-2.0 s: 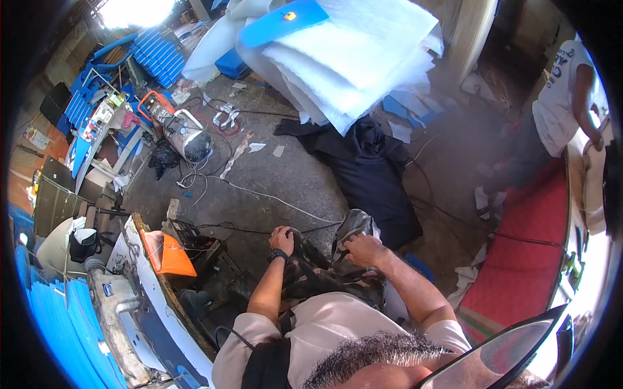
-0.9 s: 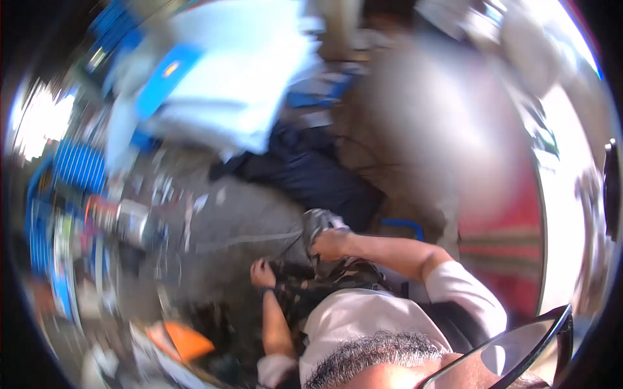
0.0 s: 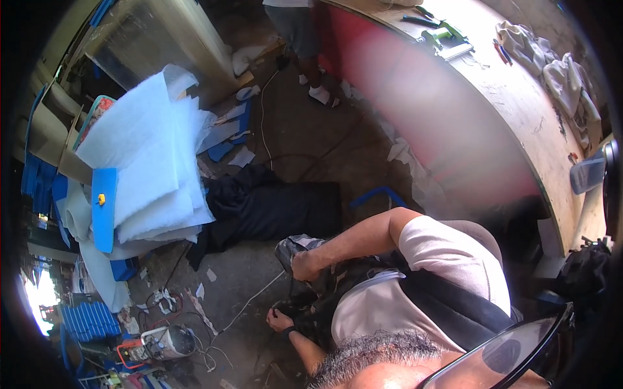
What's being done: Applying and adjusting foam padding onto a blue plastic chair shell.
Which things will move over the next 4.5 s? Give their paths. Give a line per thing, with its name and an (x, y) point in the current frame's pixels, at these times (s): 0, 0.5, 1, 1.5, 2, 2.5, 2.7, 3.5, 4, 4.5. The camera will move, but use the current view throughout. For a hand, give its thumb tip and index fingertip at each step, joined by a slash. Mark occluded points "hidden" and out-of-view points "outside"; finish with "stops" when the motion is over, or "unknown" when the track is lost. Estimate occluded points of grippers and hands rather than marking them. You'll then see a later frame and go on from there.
left hand: (276, 310)/(271, 310) outside outside/(211, 379) (321, 287)/(312, 281) (313, 372)/(319, 370) (264, 315)/(260, 312) (298, 307)/(286, 306) (280, 320)/(281, 318) (281, 356)/(283, 356) (179, 309)/(182, 309)
right hand: (312, 277)/(307, 272) (262, 300)/(231, 280) (246, 293)/(231, 281) (282, 252)/(280, 256) (360, 363)/(347, 354) (341, 365)/(330, 385) (288, 283)/(280, 278) (276, 281)/(278, 274) (299, 240)/(307, 235) (171, 212)/(177, 211)

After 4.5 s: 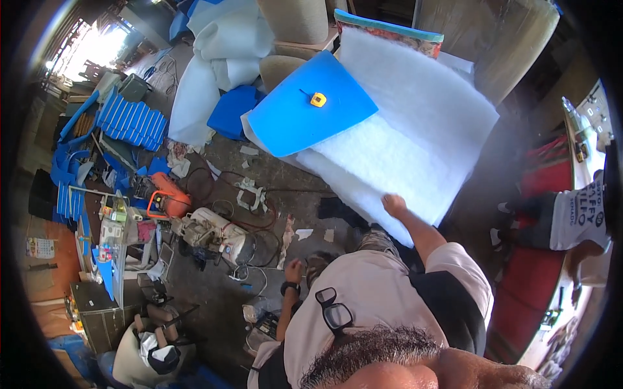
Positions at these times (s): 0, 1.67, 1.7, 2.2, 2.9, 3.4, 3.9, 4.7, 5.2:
blue foam sheet: (311, 105) (271, 50) (274, 39) (253, 7) (276, 37) (292, 58) (238, 105) (234, 127) (223, 95)
yellow tape measure: (318, 99) (377, 188) (381, 199) (374, 271) (376, 359) hidden hidden hidden hidden
stack of white batting sheets: (404, 136) (404, 136) (404, 136) (404, 136) (404, 136) (404, 136) (404, 136) (416, 139) (391, 138)
left hand: (300, 261)/(298, 260) (183, 83)/(194, 76) (174, 79)/(185, 70) (175, 70)/(176, 60) (321, 106)/(321, 100) (243, 86)/(236, 86) (179, 132)/(189, 125) (172, 190)/(190, 178) (149, 163)/(155, 153)
right hand: (382, 199)/(384, 201) (385, 192)/(388, 188) (388, 203)/(390, 199) (387, 267)/(379, 264) (376, 347)/(372, 357) outside (395, 298)/(407, 292) (329, 141)/(328, 133) (330, 149)/(329, 142)

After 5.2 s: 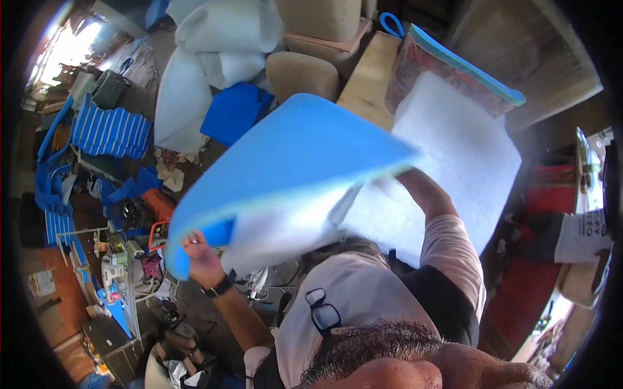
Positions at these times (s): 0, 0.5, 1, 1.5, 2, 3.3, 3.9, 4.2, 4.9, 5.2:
blue foam sheet: (287, 160) (171, 127) (139, 178) (143, 189) (150, 206) (260, 131) (251, 163) (245, 191) (236, 197) (250, 160)
stack of white batting sheets: (438, 170) (387, 165) (315, 85) (232, 65) (226, 78) (262, 57) stops
long metal ruler: hidden hidden hidden (384, 142) (384, 142) (384, 142) (387, 144) (381, 149) (349, 172) (367, 159)
left hand: (171, 245)/(174, 227) (110, 177)/(115, 169) (111, 204)/(116, 199) (111, 224)/(117, 216) (133, 214)/(140, 205) (224, 137)/(227, 136) (199, 166)/(200, 167) (201, 193)/(207, 195) (218, 193)/(222, 199) (212, 160)/(220, 164)
right hand: (374, 177)/(371, 167) (417, 190)/(420, 178) (344, 11)/(356, 3) outside (298, 38)/(306, 35) (585, 218)/(604, 223) (405, 156)/(407, 137) (409, 156)/(411, 144) (384, 226)/(390, 218) (379, 240)/(388, 235)

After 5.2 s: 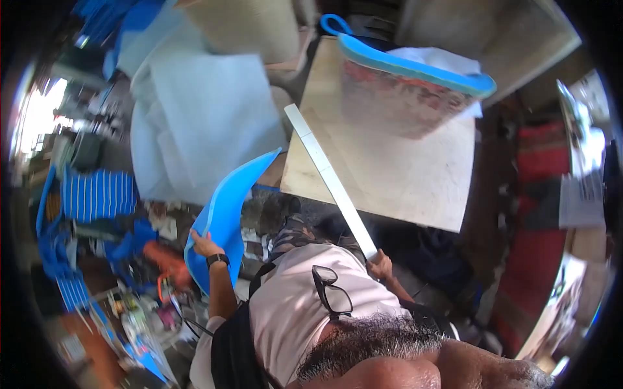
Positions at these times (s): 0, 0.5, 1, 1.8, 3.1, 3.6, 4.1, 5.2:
blue foam sheet: (224, 219) (227, 190) (216, 182) (322, 197) (447, 251) (473, 281) (505, 257) (470, 240)
long metal ruler: (336, 190) (346, 175) (330, 124) (317, 91) stops
floral chair back with blue foam: (411, 92) (411, 92) (411, 92) (411, 92) (428, 99) (428, 120) (417, 183) (415, 182)
left hand: (189, 230)/(198, 228) (190, 198)/(198, 199) (185, 192)/(193, 192) (286, 224)/(295, 201) (420, 96)/(435, 70) (410, 107)/(429, 94) (390, 184)/(419, 169) (461, 247)/(471, 239)
right hand: (366, 262)/(375, 254) (337, 203)/(350, 204) (327, 128)/(347, 119) (384, 238)/(390, 234) (466, 328)/(464, 330) (488, 335)/(489, 333) (519, 291)/(522, 291) (408, 261)/(428, 252)

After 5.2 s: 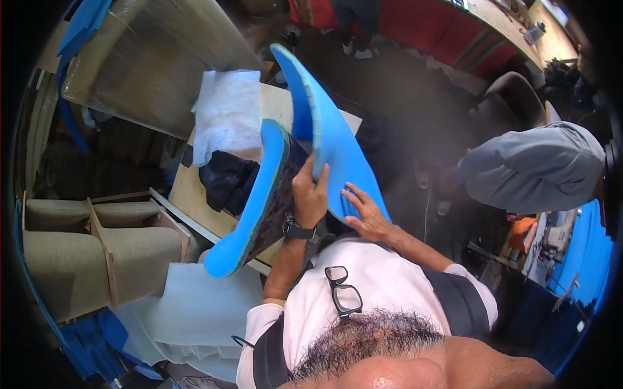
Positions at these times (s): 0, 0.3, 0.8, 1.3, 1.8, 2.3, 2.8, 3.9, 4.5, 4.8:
blue foam sheet: (333, 146) (337, 167) (290, 241) (293, 234) (279, 217) (286, 209) (300, 196) (305, 179) (299, 164) (299, 151)
left hand: (327, 169)/(323, 152) (312, 238)/(323, 220) (243, 289)/(244, 279) (239, 285)/(235, 279) (225, 253)/(215, 248) (225, 283)/(222, 277) (293, 207)/(269, 204) (306, 165)/(295, 163) (311, 163)/(299, 153) (311, 161)/(298, 153)
right hand: (343, 218)/(344, 190) (361, 191)/(364, 179) (360, 113)/(358, 81) (365, 121)/(354, 117) (336, 88)/(329, 85) (332, 101)/(323, 97) (305, 119)/(296, 118) (286, 132)/(275, 134) (289, 131)/(278, 132) (284, 137)/(269, 136)

